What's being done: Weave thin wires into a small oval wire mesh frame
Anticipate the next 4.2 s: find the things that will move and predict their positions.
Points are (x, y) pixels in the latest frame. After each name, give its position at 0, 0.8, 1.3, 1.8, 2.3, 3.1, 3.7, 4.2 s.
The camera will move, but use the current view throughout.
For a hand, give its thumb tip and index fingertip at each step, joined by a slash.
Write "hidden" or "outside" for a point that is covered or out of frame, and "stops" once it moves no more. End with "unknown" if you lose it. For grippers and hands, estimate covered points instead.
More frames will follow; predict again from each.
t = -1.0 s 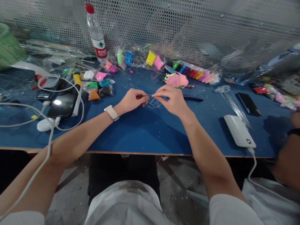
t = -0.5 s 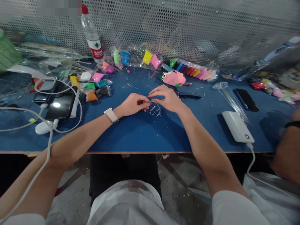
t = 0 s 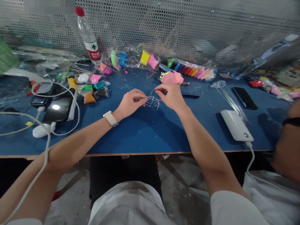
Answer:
small oval wire mesh frame: (152, 102) (142, 86) (141, 89) (139, 90) (140, 91) (140, 92) (138, 91) (136, 90)
left hand: (147, 100)/(148, 101) (144, 95)/(138, 93) (150, 97)/(143, 96) (150, 96)/(146, 98) (151, 96)/(144, 99) (152, 98)/(144, 100) (150, 96)/(145, 98) (150, 95)/(144, 98)
right hand: (156, 91)/(153, 92) (146, 90)/(148, 92) (146, 90)/(151, 92) (145, 90)/(151, 92) (146, 90)/(153, 94) (146, 92)/(154, 94) (146, 91)/(148, 88) (144, 93)/(147, 87)

